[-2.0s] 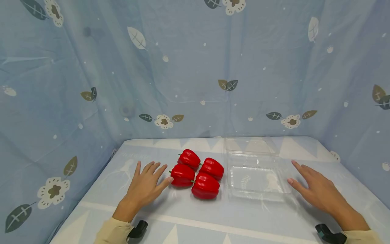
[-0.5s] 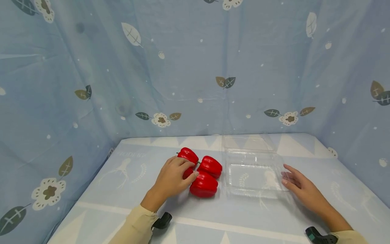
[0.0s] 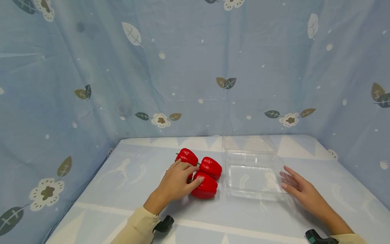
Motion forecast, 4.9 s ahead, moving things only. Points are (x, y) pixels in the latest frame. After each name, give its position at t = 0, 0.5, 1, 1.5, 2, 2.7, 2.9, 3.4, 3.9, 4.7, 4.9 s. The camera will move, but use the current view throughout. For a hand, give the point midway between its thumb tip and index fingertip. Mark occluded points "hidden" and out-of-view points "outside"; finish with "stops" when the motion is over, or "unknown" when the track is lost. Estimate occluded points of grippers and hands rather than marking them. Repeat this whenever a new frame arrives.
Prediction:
red bell pepper: (204, 186) (205, 186) (203, 181) (204, 177) (203, 176) (205, 177) (204, 176) (200, 175) (202, 177) (207, 174) (213, 171)
left hand: (198, 174) (202, 181) (200, 178) (201, 174) (201, 173) (202, 173) (201, 172) (197, 170) (198, 172) (205, 168) (211, 165)

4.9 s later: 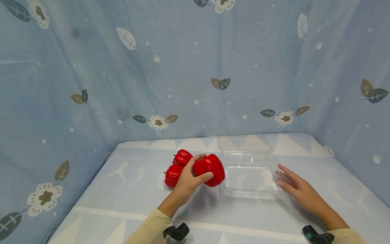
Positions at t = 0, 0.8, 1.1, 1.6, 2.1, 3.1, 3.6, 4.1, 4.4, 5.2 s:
red bell pepper: (209, 170) (220, 160) (224, 158) (228, 156) (236, 158) (247, 158) (251, 159) (255, 161) (258, 162) (260, 166)
left hand: (207, 165) (217, 155) (221, 151) (226, 150) (234, 151) (246, 154) (250, 155) (254, 157) (257, 160) (259, 165)

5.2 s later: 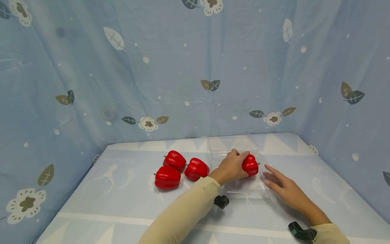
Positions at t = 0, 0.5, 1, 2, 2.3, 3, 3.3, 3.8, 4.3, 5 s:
left hand: (248, 164) (250, 165) (249, 164) (249, 164) (249, 165) (245, 165) (242, 165) (230, 172) (213, 174) (185, 172)

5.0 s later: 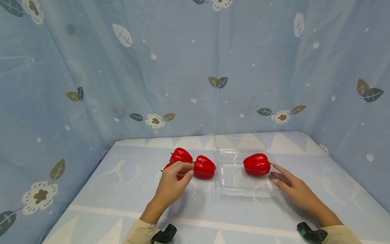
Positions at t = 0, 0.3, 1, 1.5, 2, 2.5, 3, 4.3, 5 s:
red bell pepper: (173, 172) (173, 172) (173, 172) (175, 175) (175, 175) (175, 170) (177, 168) (186, 166) (194, 161)
left hand: (191, 169) (178, 164) (165, 163) (168, 168) (170, 170) (170, 165) (169, 163) (178, 163) (187, 154)

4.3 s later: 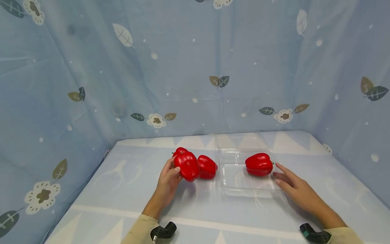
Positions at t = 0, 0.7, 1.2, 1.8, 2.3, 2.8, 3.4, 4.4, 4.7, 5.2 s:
red bell pepper: (186, 166) (195, 161) (200, 157) (212, 156) (217, 154) (220, 154) (223, 151) (226, 151) stops
left hand: (179, 163) (188, 154) (195, 151) (208, 150) (213, 149) (213, 148) (219, 147) (223, 148) stops

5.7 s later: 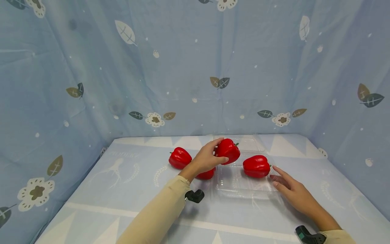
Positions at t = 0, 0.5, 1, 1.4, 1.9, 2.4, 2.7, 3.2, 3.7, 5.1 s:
red bell pepper: (227, 151) (227, 153) (230, 158) (231, 161) (232, 162) (232, 164) stops
left hand: (224, 149) (225, 151) (229, 157) (230, 159) (231, 161) (232, 162) (232, 162) (234, 165) (233, 164) (232, 163)

